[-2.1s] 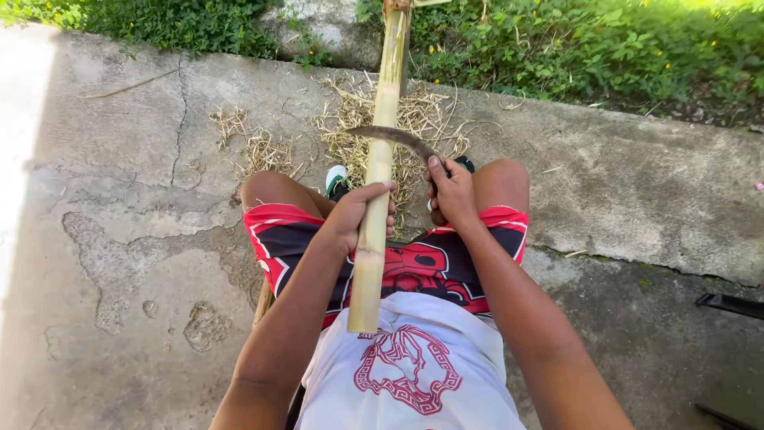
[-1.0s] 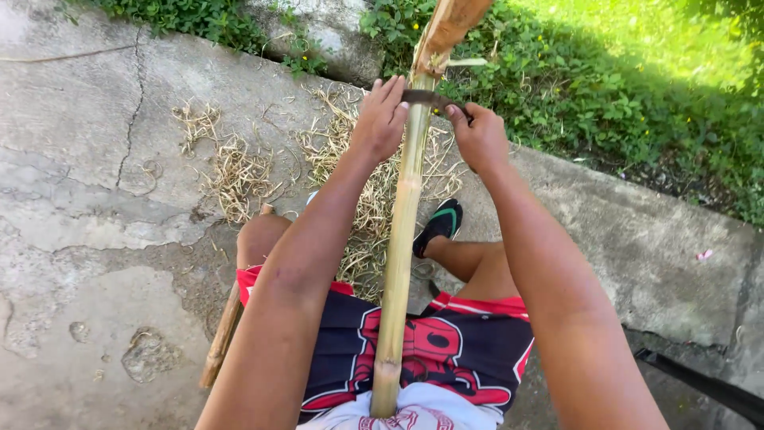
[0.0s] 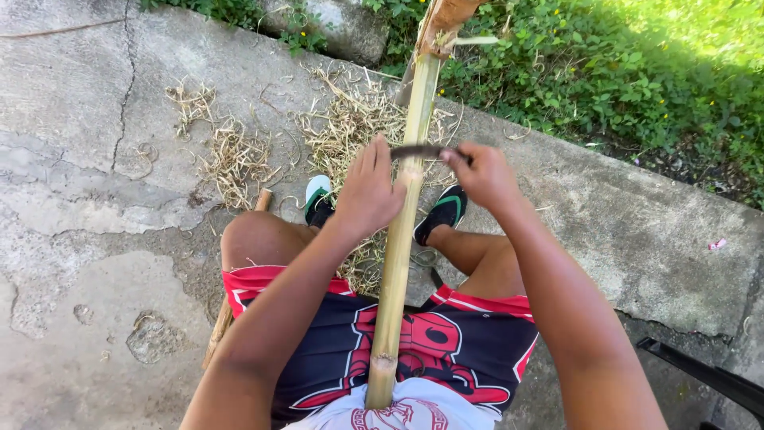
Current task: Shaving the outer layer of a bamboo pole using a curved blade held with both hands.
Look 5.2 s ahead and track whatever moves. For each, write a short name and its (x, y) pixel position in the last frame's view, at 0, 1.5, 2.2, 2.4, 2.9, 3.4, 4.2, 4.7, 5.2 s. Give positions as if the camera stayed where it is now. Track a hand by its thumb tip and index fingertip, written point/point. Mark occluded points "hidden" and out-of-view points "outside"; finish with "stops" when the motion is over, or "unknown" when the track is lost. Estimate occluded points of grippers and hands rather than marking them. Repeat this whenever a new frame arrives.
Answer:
curved blade with dark handle: (432, 150) (434, 158) (433, 110) (435, 127) (435, 185) (433, 215) (429, 207) (448, 91) (452, 133)
left hand: (397, 182)/(376, 139) (401, 167)/(386, 133) (397, 119)/(394, 85) (399, 138)/(395, 102) (401, 203)/(395, 159) (400, 239)/(397, 190) (403, 229)/(384, 187) (413, 95)/(406, 63) (414, 150)/(409, 110)
right hand: (442, 156)/(456, 169) (445, 166)/(452, 179) (446, 119)/(459, 135) (446, 138)/(457, 150) (442, 194)/(453, 206) (441, 225)/(449, 237) (441, 214)/(445, 227) (460, 98)/(464, 117) (458, 142)/(463, 159)

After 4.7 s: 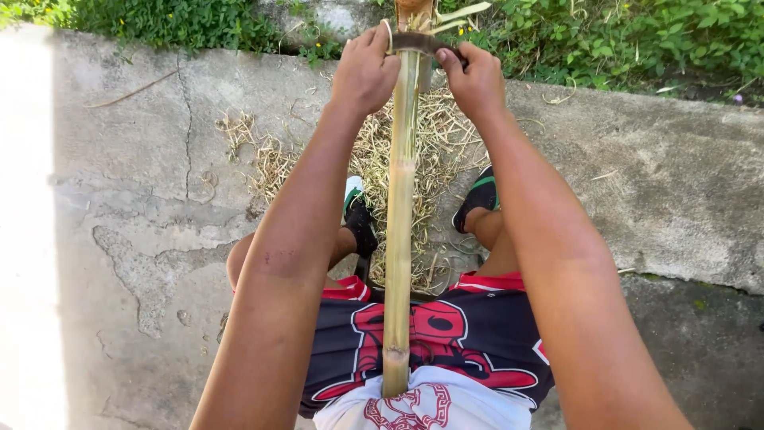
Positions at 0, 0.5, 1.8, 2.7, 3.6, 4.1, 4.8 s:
curved blade with dark handle: (430, 44) (434, 91) (436, 43) (427, 236) (471, 167) (420, 92) (409, 38)
left hand: (392, 58)/(382, 24) (393, 117)/(384, 76) (394, 59)/(389, 9) (398, 259)/(384, 219) (423, 236)/(423, 239) (376, 143)/(354, 110) (369, 52)/(365, 22)
right hand: (440, 50)/(453, 69) (441, 100)/(455, 117) (445, 52)/(453, 70) (438, 234)/(447, 246) (492, 192)/(480, 209) (430, 101)/(445, 111) (414, 44)/(430, 55)

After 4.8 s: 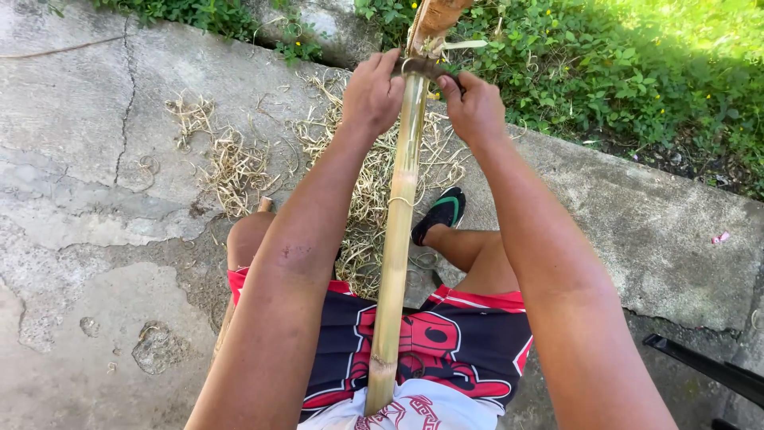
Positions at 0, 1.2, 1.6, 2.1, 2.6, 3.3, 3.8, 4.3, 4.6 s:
curved blade with dark handle: (434, 70) (436, 98) (431, 124) (424, 251) (439, 102) (432, 133) (422, 232) (438, 80) (441, 79)
left hand: (394, 76)/(391, 48) (403, 109)/(399, 77) (394, 146)/(389, 102) (396, 261)/(378, 242) (411, 109)/(399, 74) (399, 152)/(395, 112) (400, 255)/(377, 217) (406, 95)/(399, 54) (405, 90)/(407, 48)
right hand: (442, 77)/(451, 90) (448, 107)/(461, 123) (439, 131)/(458, 144) (432, 251)/(435, 256) (449, 110)/(457, 125) (441, 141)/(454, 154) (432, 231)/(442, 244) (450, 88)/(460, 105) (449, 90)/(462, 106)

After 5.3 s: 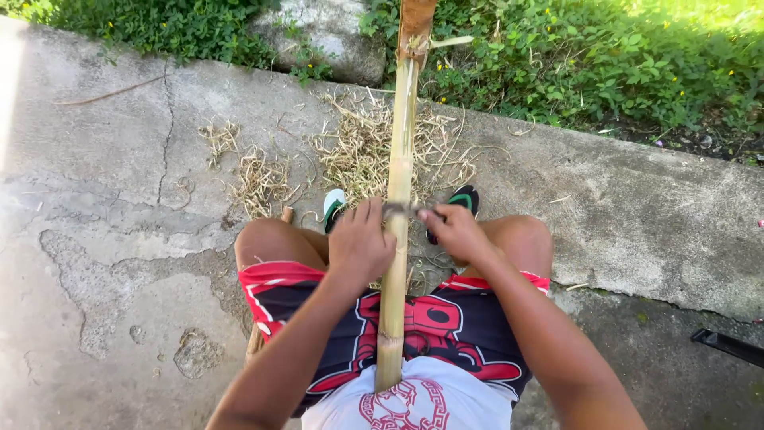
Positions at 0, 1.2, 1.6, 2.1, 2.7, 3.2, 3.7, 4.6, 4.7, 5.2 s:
curved blade with dark handle: (413, 210) (412, 181) (421, 138) (424, 59) (420, 151) (420, 137) (432, 63) (439, 160) (432, 171) (448, 197)
left hand: (388, 227)/(376, 189) (384, 204)/(374, 163) (393, 152)/(383, 112) (394, 73)/(391, 39) (391, 169)/(387, 133) (392, 160)/(377, 117) (402, 75)/(402, 33) (403, 175)/(410, 137) (401, 185)/(405, 151) (395, 271)/(381, 226)
right hand: (422, 208)/(434, 221) (422, 185)/(437, 199) (429, 147)/(434, 163) (431, 68)/(441, 88) (427, 162)/(433, 175) (428, 144)/(438, 158) (437, 73)/(444, 93) (442, 169)/(443, 178) (439, 181)/(440, 193) (463, 225)/(454, 238)

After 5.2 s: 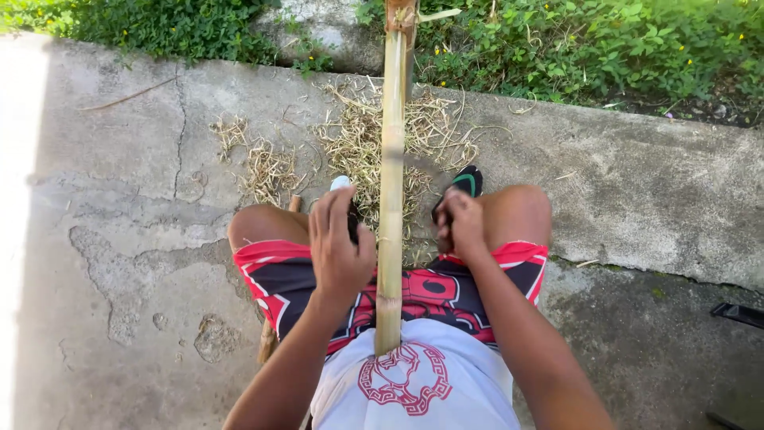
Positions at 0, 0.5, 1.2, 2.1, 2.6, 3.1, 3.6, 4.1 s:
curved blade with dark handle: (432, 170) (477, 153) (465, 161) (403, 49) (398, 37) (396, 117) (397, 108) (394, 39)
left hand: (372, 232)/(355, 187) (355, 198)/(362, 198) (405, 221)/(399, 217) (375, 55)/(366, 31) (366, 59)/(356, 28) (365, 139)/(352, 103) (367, 128)/(349, 97) (366, 61)/(355, 25)
right hand: (449, 196)/(442, 211) (488, 180)/(468, 197) (477, 187)/(459, 202) (413, 54)/(429, 73) (409, 43)/(428, 59) (408, 126)/(420, 138) (408, 115)/(420, 129) (406, 46)/(423, 65)

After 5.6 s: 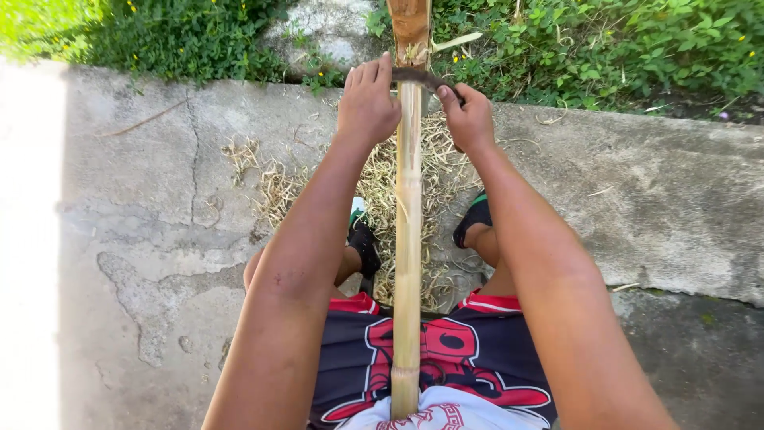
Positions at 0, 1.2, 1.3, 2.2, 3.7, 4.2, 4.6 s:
curved blade with dark handle: (430, 80) (429, 223) (428, 250) (422, 115) (428, 222) (431, 211) (429, 289)
left hand: (390, 98)/(384, 53) (394, 252)/(384, 210) (395, 284)/(381, 243) (386, 126)/(385, 97) (401, 232)/(389, 227) (397, 206)/(390, 210) (371, 301)/(368, 294)
right hand: (440, 89)/(448, 111) (440, 230)/(449, 237) (440, 256)/(450, 260) (431, 125)/(435, 143) (438, 221)/(448, 225) (441, 214)/(452, 223) (453, 290)/(456, 299)

